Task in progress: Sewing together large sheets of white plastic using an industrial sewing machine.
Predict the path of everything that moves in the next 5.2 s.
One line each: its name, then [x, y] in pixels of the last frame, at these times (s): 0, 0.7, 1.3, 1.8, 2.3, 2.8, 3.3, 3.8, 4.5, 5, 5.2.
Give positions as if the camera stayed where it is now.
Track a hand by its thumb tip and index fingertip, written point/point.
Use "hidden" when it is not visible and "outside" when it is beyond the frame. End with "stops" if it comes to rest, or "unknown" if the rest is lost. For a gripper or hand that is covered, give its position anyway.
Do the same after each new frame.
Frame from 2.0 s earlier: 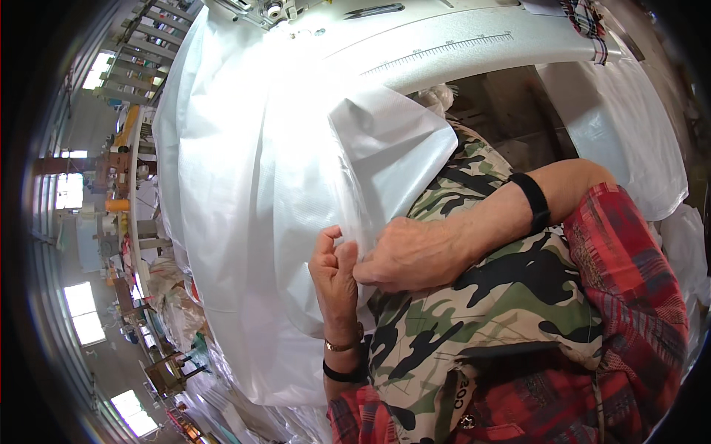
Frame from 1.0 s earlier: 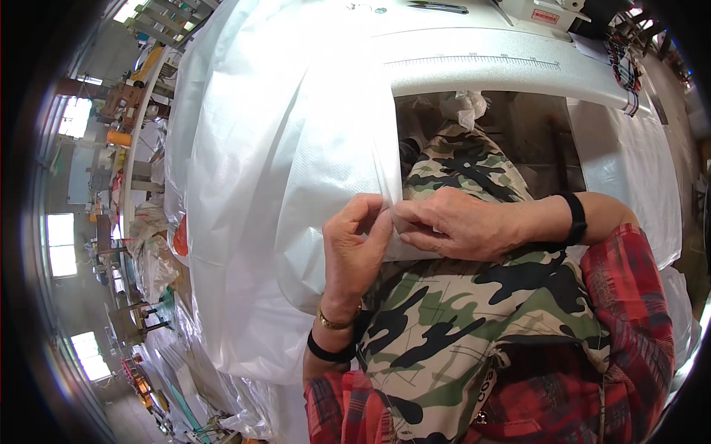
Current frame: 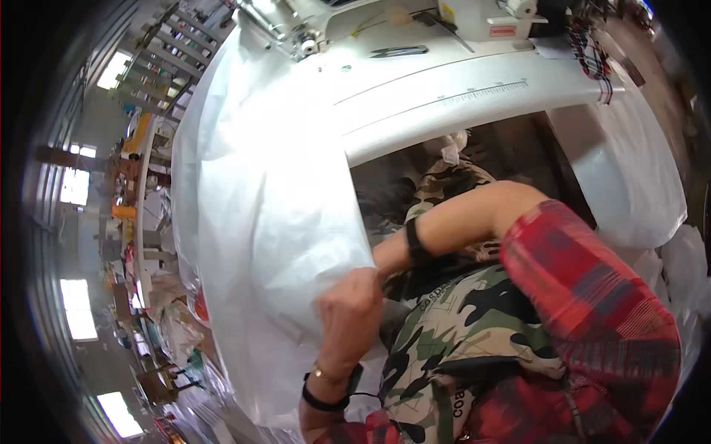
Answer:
large white plastic sheet: [272, 205] [275, 256] [263, 234] [261, 195] [248, 186] [241, 198] [264, 216] [264, 203] [269, 214] [276, 202] [275, 210]
left hand: [370, 281]/[369, 283] [363, 277]/[353, 259] [351, 275]/[346, 266] [375, 270]/[373, 255] [344, 193]/[342, 199] [322, 112]/[319, 117] [351, 292]/[329, 291] [317, 377]/[274, 379] [231, 374]/[219, 355] [274, 306]/[259, 295] [348, 279]/[331, 260]
right hand: [337, 277]/[323, 271] [362, 218]/[351, 213] [339, 170]/[337, 160] [326, 132]/[336, 108] [333, 134]/[331, 104] [331, 114]/[324, 99] [390, 163]/[385, 142] [368, 239]/[344, 225] [318, 279]/[311, 281] [388, 239]/[373, 240] [394, 279]/[385, 284]

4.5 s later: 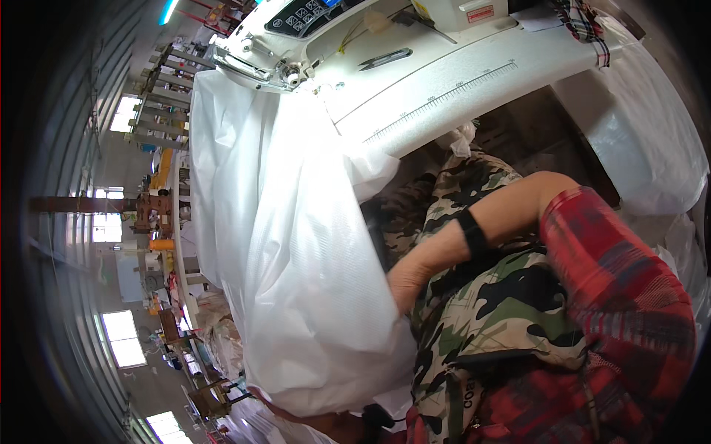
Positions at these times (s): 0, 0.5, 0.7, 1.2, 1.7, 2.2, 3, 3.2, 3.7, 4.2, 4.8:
large white plastic sheet: [294, 233] [298, 222] [294, 233] [291, 229] [284, 246] [285, 258] [272, 216] [284, 220] [288, 262] [292, 262] [281, 226]
left hand: [274, 381]/[264, 365] [310, 316]/[295, 307] [370, 287]/[351, 270] [367, 248]/[369, 254] [366, 248]/[357, 233] [371, 242]/[360, 222] [348, 211]/[341, 215] [376, 223]/[370, 231] [377, 229]/[378, 235] [374, 233]/[345, 215] [354, 236]/[343, 222]
right hand: [344, 288]/[341, 289] [405, 243]/[393, 245] [411, 283]/[405, 287] [393, 218]/[396, 213] [386, 206]/[381, 198] [389, 224]/[362, 222] [324, 258]/[320, 256] [374, 272]/[369, 267] [381, 214]/[368, 213] [374, 225]/[369, 219] [346, 205]/[344, 196]

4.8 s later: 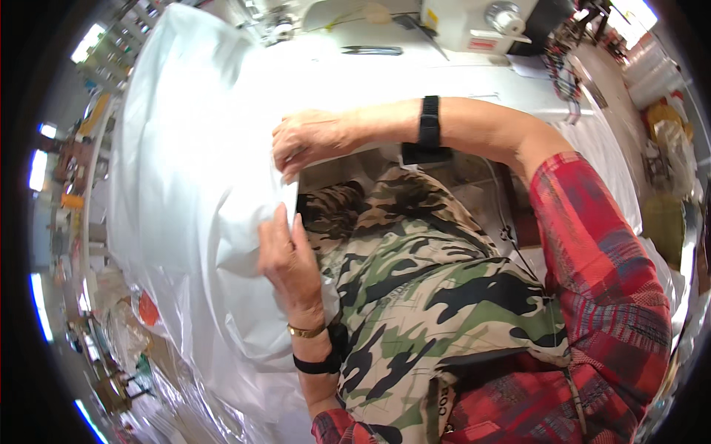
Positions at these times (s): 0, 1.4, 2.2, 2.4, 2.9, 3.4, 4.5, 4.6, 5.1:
large white plastic sheet: [211, 194] [189, 186] [192, 170] [189, 161] [185, 163] [214, 161] [208, 199] [199, 212] [188, 211]
left hand: [293, 223]/[284, 204] [297, 123]/[294, 127] [288, 124]/[287, 121] [284, 110]/[282, 112] [280, 103]/[277, 106] [183, 139]/[167, 128] [260, 252]/[255, 226] [369, 296]/[376, 277] [289, 359]/[272, 353]
right hand: [291, 187]/[289, 176] [298, 106]/[299, 82] [302, 91]/[297, 89] [300, 95]/[295, 91] [297, 98]/[295, 93] [307, 91]/[301, 80] [332, 209]/[330, 194] [305, 239]/[286, 232] [221, 276]/[216, 284]

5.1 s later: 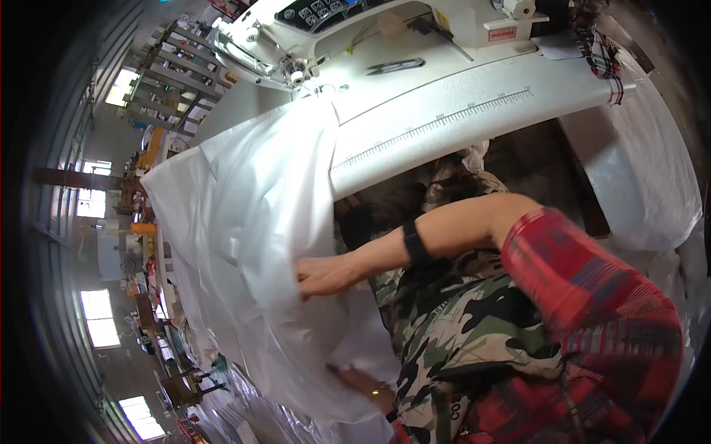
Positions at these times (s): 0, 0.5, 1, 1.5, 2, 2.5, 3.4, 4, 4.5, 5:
large white plastic sheet: [256, 239] [217, 273] [250, 259] [276, 239] [281, 248] [288, 249] [295, 275] [283, 249] [285, 246] [253, 256]
right hand: [285, 296]/[283, 302] [284, 271]/[275, 255] [362, 320]/[361, 324] [362, 225]/[375, 237] [378, 255]/[393, 264] [435, 224]/[447, 228] [380, 270]/[380, 263] [402, 243]/[415, 234] [397, 285]/[397, 279] [361, 204]/[361, 200]

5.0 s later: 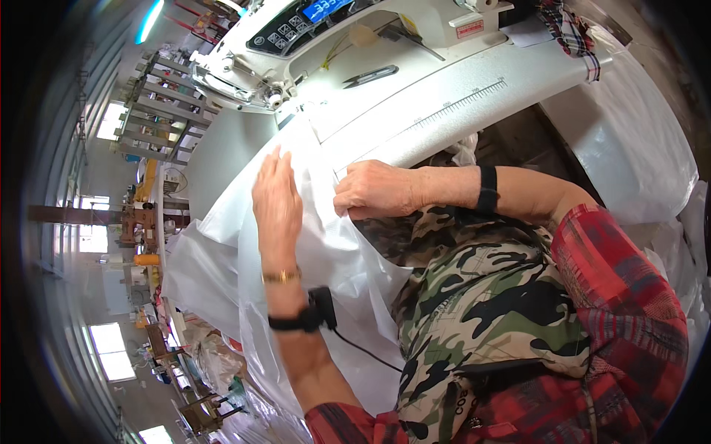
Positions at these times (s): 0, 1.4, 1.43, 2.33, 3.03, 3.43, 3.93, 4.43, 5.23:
large white plastic sheet: [256, 272] [257, 259] [259, 262] [259, 256] [263, 253] [263, 253] [263, 257] [261, 248] [288, 270]
left hand: [293, 165]/[283, 153] [310, 145]/[309, 146] [310, 147]/[310, 147] [319, 145]/[322, 134] [317, 146]/[314, 134] [317, 144]/[314, 138] [313, 142]/[309, 135] [314, 136]/[311, 137] [378, 285]/[362, 283]
right hand: [354, 213]/[352, 210] [346, 229]/[346, 222] [341, 224]/[339, 216] [313, 124]/[315, 122] [319, 121]/[318, 119] [326, 130]/[323, 125] [323, 127]/[326, 121] [331, 127]/[328, 121] [404, 245]/[413, 237]

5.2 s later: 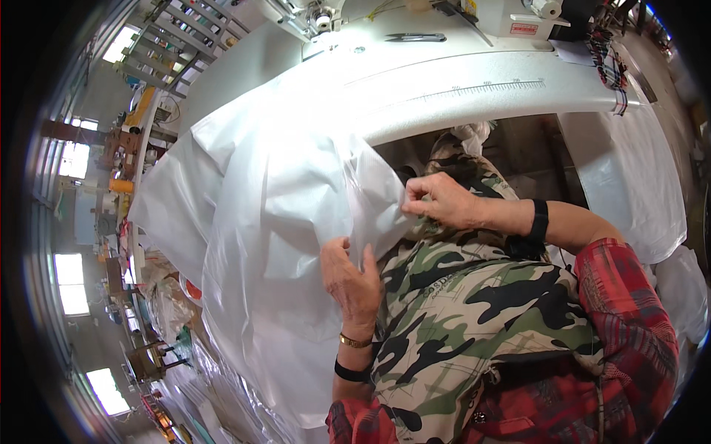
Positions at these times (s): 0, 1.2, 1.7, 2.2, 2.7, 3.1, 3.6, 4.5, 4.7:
large white plastic sheet: [272, 211] [274, 237] [274, 243] [272, 242] [271, 244] [275, 239] [237, 215] [265, 235] [261, 232]
left hand: [366, 248]/[350, 242] [361, 250]/[363, 251] [353, 248]/[357, 247] [351, 239]/[356, 246] [357, 243]/[359, 242] [370, 238]/[375, 243] [305, 246]/[306, 246] [356, 259]/[345, 235] [354, 238]/[342, 227]
right hand: [405, 211]/[413, 206] [374, 281]/[393, 269] [373, 276]/[385, 273] [394, 214]/[405, 205] [394, 242]/[399, 233] [393, 272]/[393, 262] [293, 243]/[284, 234] [357, 215]/[345, 203] [355, 200]/[350, 186]

